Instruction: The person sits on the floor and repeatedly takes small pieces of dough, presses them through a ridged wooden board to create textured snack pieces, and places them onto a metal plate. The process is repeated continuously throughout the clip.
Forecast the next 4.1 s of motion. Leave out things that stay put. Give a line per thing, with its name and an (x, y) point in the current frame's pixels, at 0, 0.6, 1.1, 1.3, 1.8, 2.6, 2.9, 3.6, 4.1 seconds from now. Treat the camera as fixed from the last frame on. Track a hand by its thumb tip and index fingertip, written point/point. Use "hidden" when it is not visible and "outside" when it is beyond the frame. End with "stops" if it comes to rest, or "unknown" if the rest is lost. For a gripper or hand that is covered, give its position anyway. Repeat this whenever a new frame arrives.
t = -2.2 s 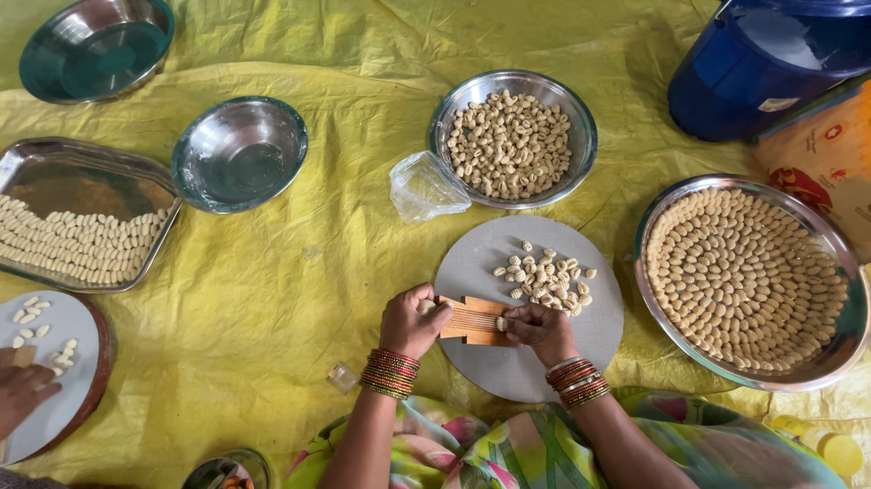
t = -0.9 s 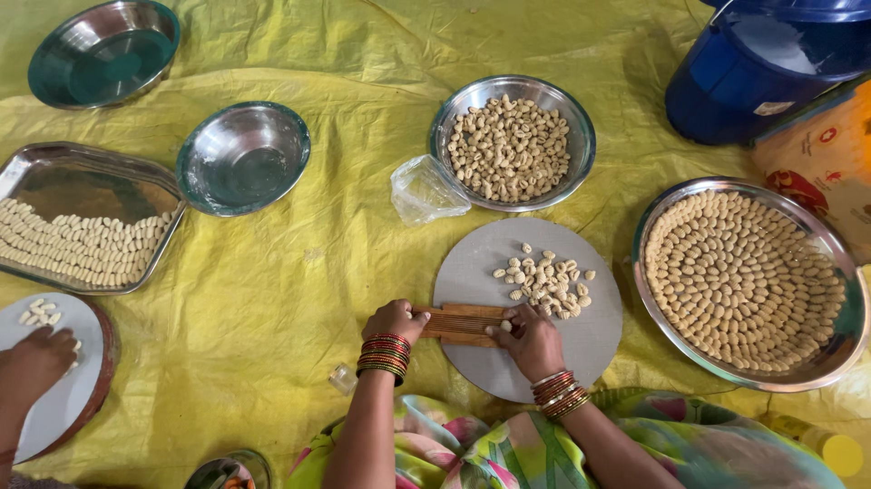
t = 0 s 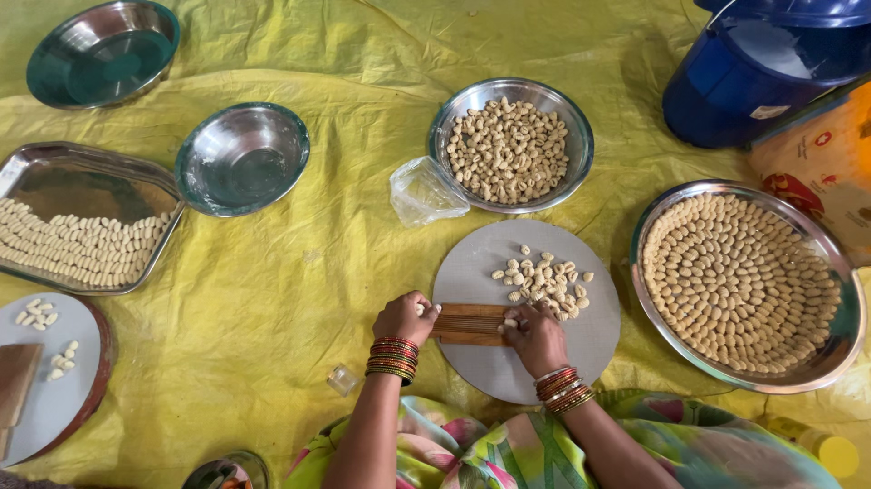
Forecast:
large lump of dough: (419, 310) (449, 321) (476, 332) (476, 334) (480, 339) (461, 333) (436, 322) hidden hidden
left hand: (439, 307)/(428, 311) (456, 300)/(445, 309) (474, 294)/(494, 303) (470, 292)/(497, 315) (493, 311)/(497, 333) (472, 314)/(482, 299) (445, 281)/(451, 298) (432, 310)/(416, 320) (433, 312)/(412, 321)
right hand: (502, 329)/(513, 311) (542, 298)/(547, 279) (485, 350)/(485, 320) (486, 346)/(483, 324) (498, 334)/(500, 317) (534, 304)/(532, 296) (524, 308)/(517, 296) (521, 300)/(511, 307) (512, 310)/(510, 313)

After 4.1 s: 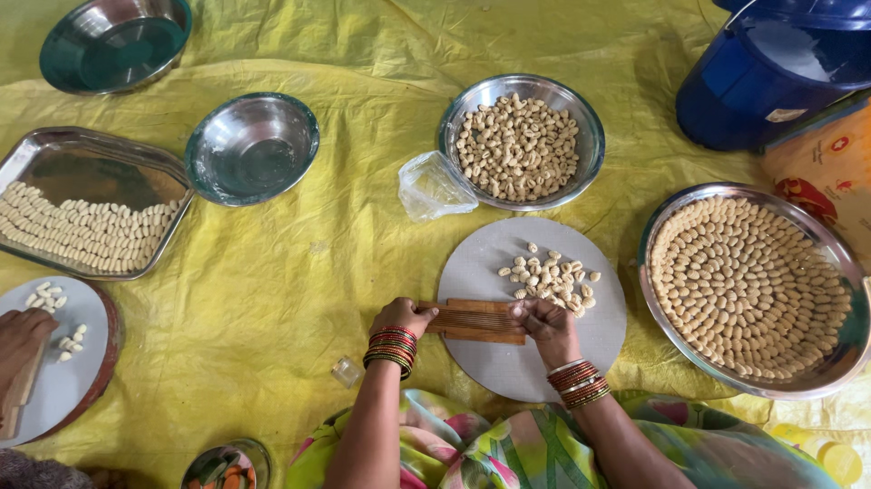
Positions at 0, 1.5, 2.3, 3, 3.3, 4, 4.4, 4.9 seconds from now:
small dough piece: (517, 311) (497, 319) (506, 319) (516, 320) (519, 321) (523, 316) hidden hidden
left hand: (438, 311)/(417, 319) (473, 308)/(458, 320) (464, 311)/(451, 322) (460, 312)/(446, 319) (455, 312)/(443, 316) (443, 305)/(429, 318) (443, 279)/(435, 291) (482, 293)/(503, 308)
right hand: (517, 310)/(515, 313) (501, 320)/(500, 313) (513, 320)/(512, 316) (527, 323)/(525, 315) (532, 325)/(527, 319) (517, 318)/(524, 309) (534, 304)/(540, 287) (490, 341)/(488, 318)

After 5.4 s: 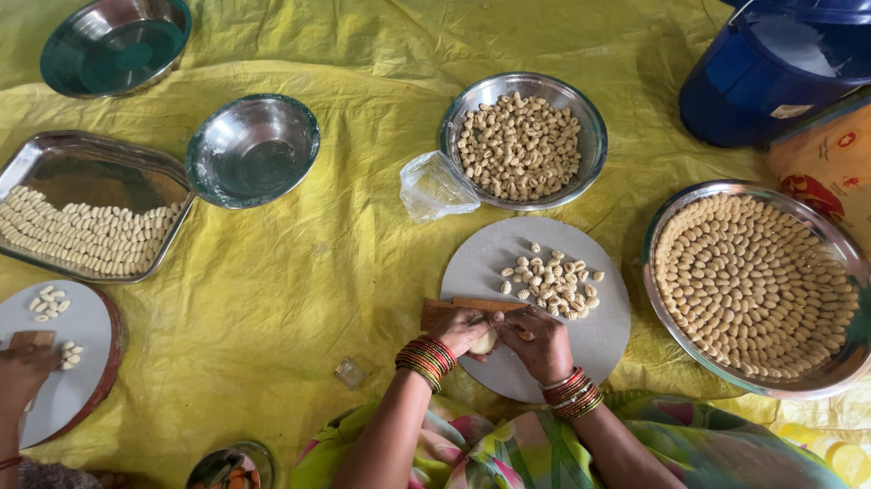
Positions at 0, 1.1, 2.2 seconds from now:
large lump of dough: (483, 341) hidden (435, 336)
left hand: (497, 317)/(488, 323) (432, 289)/(427, 302) (461, 304)/(448, 317)
right hand: (501, 334)/(501, 318) (545, 298)/(535, 288) (532, 298)/(521, 306)

